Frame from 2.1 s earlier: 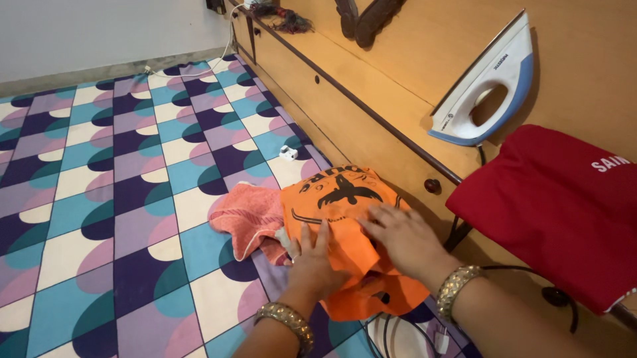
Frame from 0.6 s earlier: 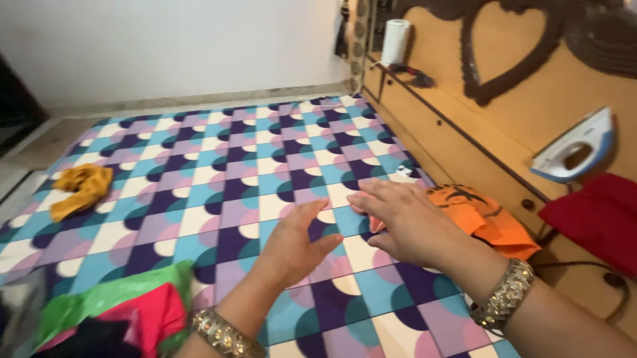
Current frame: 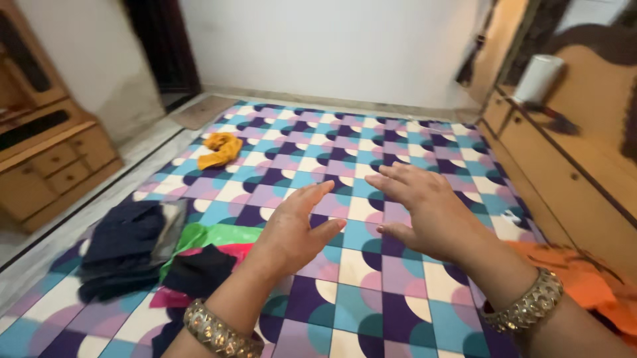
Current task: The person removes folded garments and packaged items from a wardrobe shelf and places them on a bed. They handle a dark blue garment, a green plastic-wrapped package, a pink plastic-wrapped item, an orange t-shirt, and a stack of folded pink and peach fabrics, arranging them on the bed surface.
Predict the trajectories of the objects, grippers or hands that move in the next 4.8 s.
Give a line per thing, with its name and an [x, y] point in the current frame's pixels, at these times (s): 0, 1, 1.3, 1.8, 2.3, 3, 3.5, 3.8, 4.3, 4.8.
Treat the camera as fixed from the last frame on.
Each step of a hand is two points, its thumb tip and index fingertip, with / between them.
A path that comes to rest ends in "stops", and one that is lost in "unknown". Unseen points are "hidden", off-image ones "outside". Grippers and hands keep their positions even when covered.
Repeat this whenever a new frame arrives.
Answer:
left hand: [339, 224]/[327, 186] [88, 305]/[73, 257] outside outside outside unknown
right hand: [383, 229]/[371, 179] [171, 281]/[133, 229] outside outside outside unknown

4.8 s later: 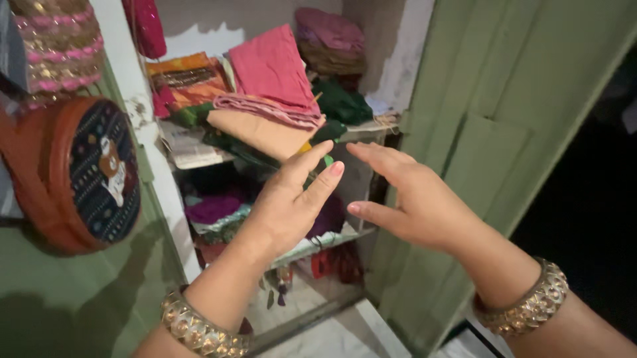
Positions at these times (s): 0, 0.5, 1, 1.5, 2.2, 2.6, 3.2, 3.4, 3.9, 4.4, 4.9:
left hand: [339, 170]/[328, 141] [282, 107]/[276, 92] [266, 90]/[260, 81] [267, 102]/[254, 95] [235, 122]/[202, 117] [222, 119]/[218, 134] [238, 105]/[217, 109] [240, 102]/[234, 108] [250, 108]/[231, 106] [250, 95]/[248, 96] [242, 100]/[264, 104]
right hand: [353, 211]/[352, 147] [299, 140]/[299, 87] [285, 117]/[289, 77] [285, 94]/[288, 84] [258, 138]/[262, 103] [259, 140]/[266, 107] [259, 133]/[269, 108] [260, 133]/[269, 109] [260, 131]/[268, 107] [260, 122]/[258, 107] [261, 102]/[260, 101]

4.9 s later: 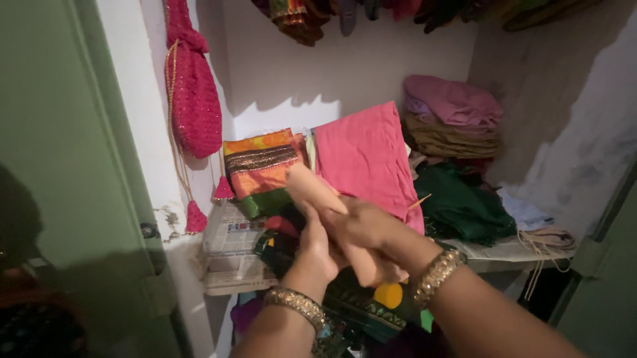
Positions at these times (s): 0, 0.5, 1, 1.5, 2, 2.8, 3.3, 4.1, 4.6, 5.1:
stack of folded pink and peach fabrics: [356, 189] [352, 205] [353, 205] [352, 200] [350, 187] [336, 183] [331, 188] [431, 337] hidden hidden
left hand: [306, 205]/[339, 208] [298, 207]/[325, 206] [299, 211]/[322, 211] [302, 207]/[324, 208] [309, 186]/[328, 189] [309, 170]/[328, 176] [319, 180]/[352, 188] [414, 260]/[490, 280] outside unknown
right hand: [329, 215]/[332, 207] [363, 224]/[383, 197] [368, 225]/[381, 202] [351, 219]/[355, 213] [364, 184]/[368, 175] [371, 161]/[374, 154] [375, 167]/[382, 148] outside/[575, 337] unknown

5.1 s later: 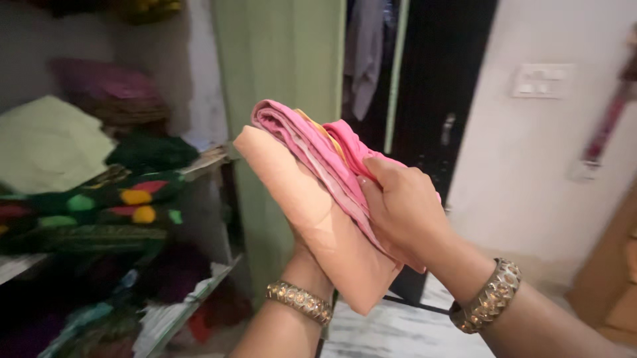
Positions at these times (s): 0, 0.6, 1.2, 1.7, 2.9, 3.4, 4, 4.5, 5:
stack of folded pink and peach fabrics: [326, 194] [400, 215] outside outside hidden hidden hidden hidden hidden
left hand: [307, 173]/[343, 178] [385, 180]/[431, 190] [601, 243]/outside outside unknown
right hand: [362, 177]/[364, 174] [454, 207]/[459, 207] outside unknown

